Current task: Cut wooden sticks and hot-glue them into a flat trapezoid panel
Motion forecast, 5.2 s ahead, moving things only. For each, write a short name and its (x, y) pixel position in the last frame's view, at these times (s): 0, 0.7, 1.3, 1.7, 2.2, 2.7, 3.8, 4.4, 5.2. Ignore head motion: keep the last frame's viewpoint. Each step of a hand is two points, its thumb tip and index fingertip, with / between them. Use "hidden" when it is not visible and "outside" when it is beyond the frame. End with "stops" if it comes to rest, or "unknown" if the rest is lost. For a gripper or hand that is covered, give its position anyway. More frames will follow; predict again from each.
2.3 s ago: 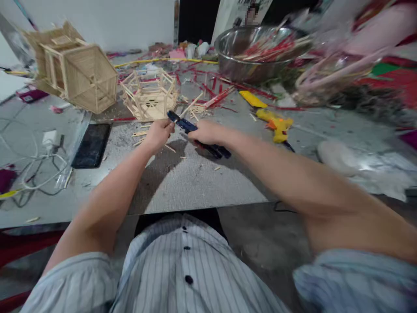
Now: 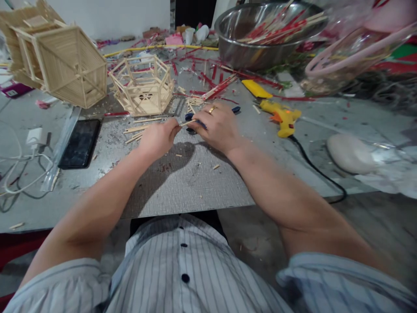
thin wooden stick: (186, 123) (188, 123) (191, 138) (204, 122) (197, 120) (193, 116) (185, 120) (188, 138) hidden
bunch of short wooden sticks: hidden hidden hidden (164, 141) (166, 144) (173, 127) (172, 124) (177, 128) (177, 127)
left hand: (176, 128)/(175, 133) (176, 129)/(176, 136) (179, 142)/(177, 149) (163, 144)/(163, 146) (160, 149)/(158, 152) (180, 124)/(175, 131) (183, 113)/(178, 123) (187, 118)/(186, 126) (186, 120)/(187, 125)
right hand: (185, 123)/(189, 124) (186, 123)/(196, 128) (186, 141)/(198, 142) (195, 124)/(200, 125) (197, 121)/(195, 124) (180, 127)/(185, 125) (179, 122)/(186, 125) (176, 127)/(186, 133) (179, 136)/(179, 141)

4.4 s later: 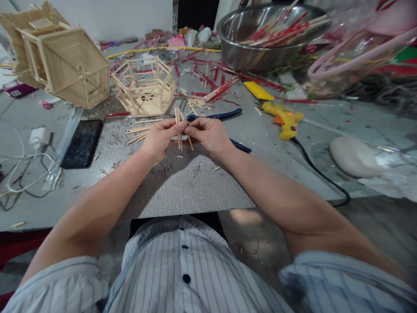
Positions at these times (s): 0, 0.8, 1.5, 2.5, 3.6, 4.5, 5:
bunch of short wooden sticks: (179, 129) (179, 128) (180, 128) (176, 127) (174, 124) (151, 129) hidden
left hand: (188, 119)/(187, 128) (188, 121)/(188, 126) (189, 121)/(189, 127) (181, 120)/(178, 126) (177, 119)/(175, 124) (146, 133)/(146, 136) (142, 128)/(144, 131)
right hand: (178, 128)/(187, 134) (180, 137)/(180, 142) (180, 137)/(175, 142) (175, 148)/(176, 139) (181, 146)/(184, 141) (185, 135)/(190, 136) (187, 137)/(189, 138)

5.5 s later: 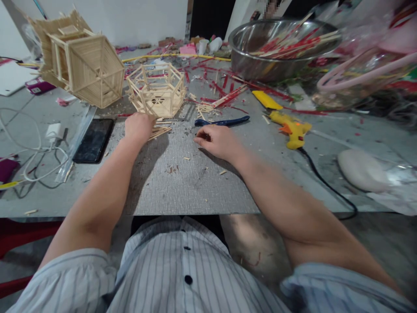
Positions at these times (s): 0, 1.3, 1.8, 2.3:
left hand: (150, 123)/(151, 125) (150, 125)/(151, 128) (153, 118)/(153, 121) (154, 114)/(155, 119)
right hand: (195, 140)/(196, 141) (194, 142)/(194, 143) (196, 138)/(196, 140) (199, 132)/(199, 134)

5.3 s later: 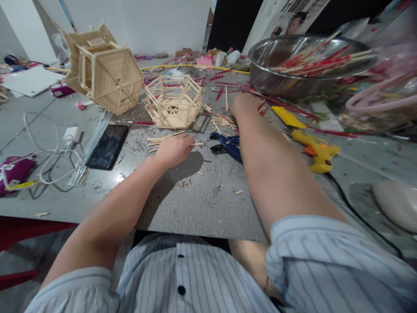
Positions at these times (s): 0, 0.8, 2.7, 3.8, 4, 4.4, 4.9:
long wooden stick: (227, 98) (233, 100) (185, 97) (231, 112) (232, 115) (224, 114) (204, 113)
left hand: (189, 145)/(188, 148) (190, 145)/(188, 147) (191, 130)/(193, 135) (219, 149)/(216, 154) (213, 147)/(210, 156) (204, 149)/(197, 156) (199, 146)/(197, 151)
right hand: (236, 105)/(238, 102) (228, 105)/(236, 101) (240, 118)/(250, 112) (208, 139)/(216, 140) (210, 142)/(213, 143) (205, 149)/(203, 147) (215, 167)/(212, 170)

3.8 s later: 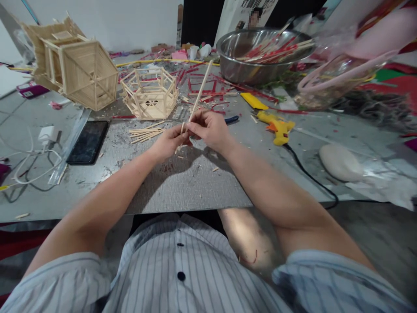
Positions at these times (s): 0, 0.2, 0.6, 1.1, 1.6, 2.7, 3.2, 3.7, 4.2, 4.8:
long wooden stick: (198, 98) (200, 102) (194, 102) (177, 103) (178, 104) (183, 106) (182, 106) (187, 108) (193, 109) (195, 106)
left hand: (193, 133)/(190, 138) (189, 133)/(187, 142) (182, 136)/(176, 143) (177, 134)/(176, 139) (178, 137)/(174, 142) (181, 140)/(177, 145) (184, 139)/(180, 145) (185, 146)/(184, 150) (185, 148)/(186, 149) (188, 148)/(184, 154)
right hand: (182, 126)/(189, 126) (185, 128)/(188, 129) (182, 136)/(181, 135) (193, 152)/(192, 155) (216, 167)/(214, 173) (205, 153)/(203, 158) (178, 127)/(180, 124) (180, 137)/(182, 138) (181, 138)/(185, 139) (180, 135)/(187, 137)

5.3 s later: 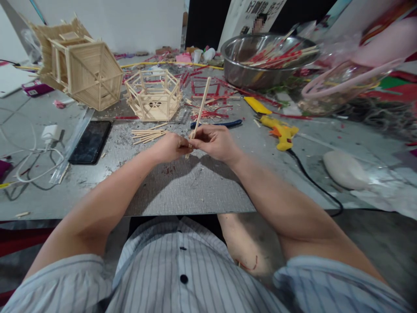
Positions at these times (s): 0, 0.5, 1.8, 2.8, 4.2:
dark blue cutting pliers: (214, 128) (214, 128) (214, 128) (225, 106) (208, 127)
long wooden stick: (201, 111) (209, 110) (202, 107) (181, 105) (192, 94)
left hand: (187, 152)/(183, 158) (194, 143)/(205, 132) (190, 141)/(188, 146) (183, 131)/(181, 135) (168, 124)/(170, 129)
right hand: (185, 143)/(191, 143) (187, 135)/(193, 137) (189, 134)/(191, 134) (213, 119)/(219, 109) (205, 136)/(201, 121)

